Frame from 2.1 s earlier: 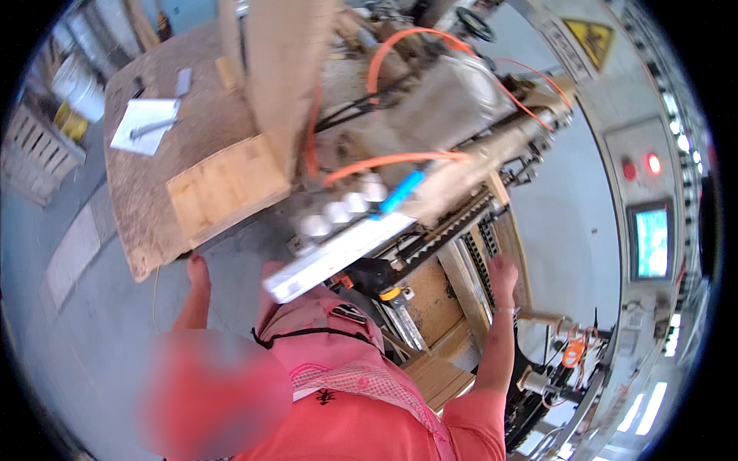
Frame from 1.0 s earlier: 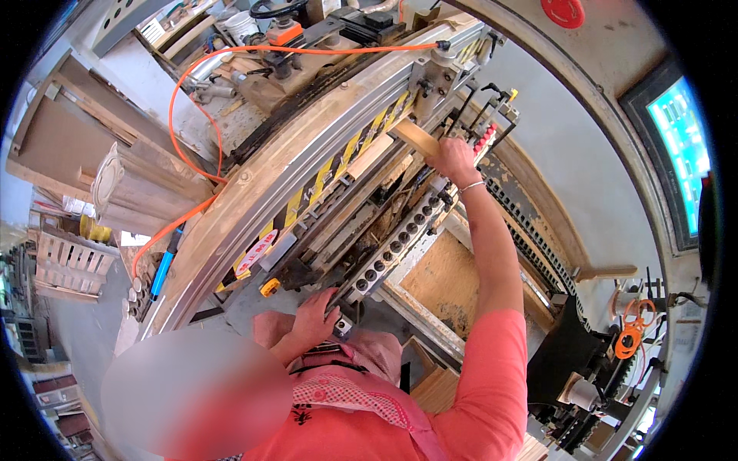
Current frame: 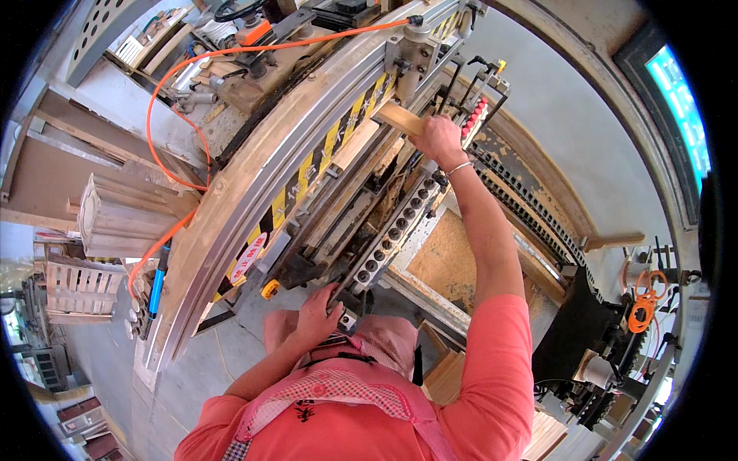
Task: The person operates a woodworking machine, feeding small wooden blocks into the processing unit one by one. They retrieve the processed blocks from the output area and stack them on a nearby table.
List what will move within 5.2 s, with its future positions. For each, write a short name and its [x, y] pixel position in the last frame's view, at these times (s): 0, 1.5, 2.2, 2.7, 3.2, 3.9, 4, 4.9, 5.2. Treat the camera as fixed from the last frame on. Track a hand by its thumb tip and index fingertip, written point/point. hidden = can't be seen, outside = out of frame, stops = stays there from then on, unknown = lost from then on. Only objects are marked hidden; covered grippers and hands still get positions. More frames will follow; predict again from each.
small wooden block: [405, 121] [418, 124] [416, 128] [416, 128] [416, 128] [416, 128] [416, 128] [402, 175] [360, 249]
small wooden block: hidden hidden outside outside outside [465, 222] [443, 169] [415, 166] [379, 227]
left hand: [340, 305]/[335, 285] [338, 300]/[338, 278] [339, 274]/[343, 252] [332, 264]/[335, 242] [336, 271]/[340, 250] [341, 297]/[344, 273] [336, 299]/[340, 276] [369, 266]/[361, 235] [379, 253]/[373, 230]
right hand: [414, 139]/[429, 132] [418, 141]/[436, 127] [452, 460]/outside outside outside [477, 246]/[488, 234] [459, 195]/[469, 183] [437, 193]/[443, 176] [409, 248]/[414, 226]

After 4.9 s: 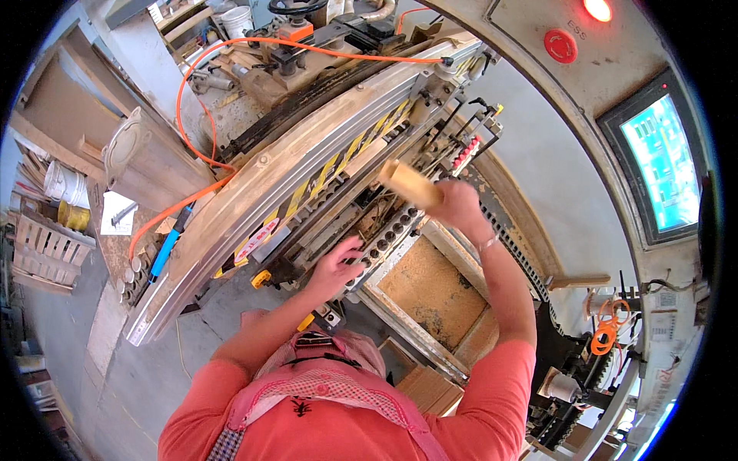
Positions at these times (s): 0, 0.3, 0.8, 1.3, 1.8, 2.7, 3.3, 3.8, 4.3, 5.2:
small wooden block: [406, 189] [360, 249] [342, 277] [344, 277] [344, 278] [347, 272] [299, 291] [206, 326] [152, 297] [165, 283]
small wooden block: [416, 183] [380, 231] [415, 147] [413, 146] [413, 146] [408, 142] [411, 142] [413, 143] [430, 161] [430, 161]
left hand: [361, 268]/[357, 238] [371, 257]/[368, 236] [349, 288]/[346, 269] [351, 287]/[347, 270] [352, 288]/[349, 269] [351, 289]/[347, 268] [307, 294]/[309, 274] [210, 315]/[209, 308] [160, 296]/[158, 293] [179, 282]/[181, 280]
right hand: [431, 211]/[438, 197] [403, 254]/[408, 236] [420, 169]/[434, 161] [418, 165]/[432, 158] [414, 163]/[432, 159] [406, 157]/[425, 153] [410, 152]/[428, 152] [415, 150]/[434, 147] [436, 200]/[449, 186] [450, 300]/[456, 290]

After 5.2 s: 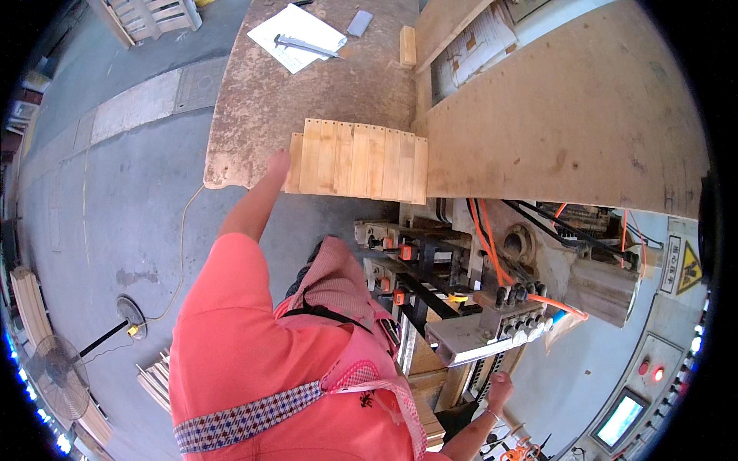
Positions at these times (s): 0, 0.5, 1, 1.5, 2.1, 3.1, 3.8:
small wooden block: [563, 305] [563, 305] [563, 305] [562, 281] stops
left hand: [286, 159]/[287, 156] [289, 147]/[289, 144] [289, 215]/[288, 210] [463, 334]/[474, 321] [455, 331]/[467, 320] stops
right hand: [494, 376]/[500, 372] [485, 381]/[490, 380] [531, 346]/[535, 346] [550, 290]/[560, 288] [544, 289]/[550, 289] stops

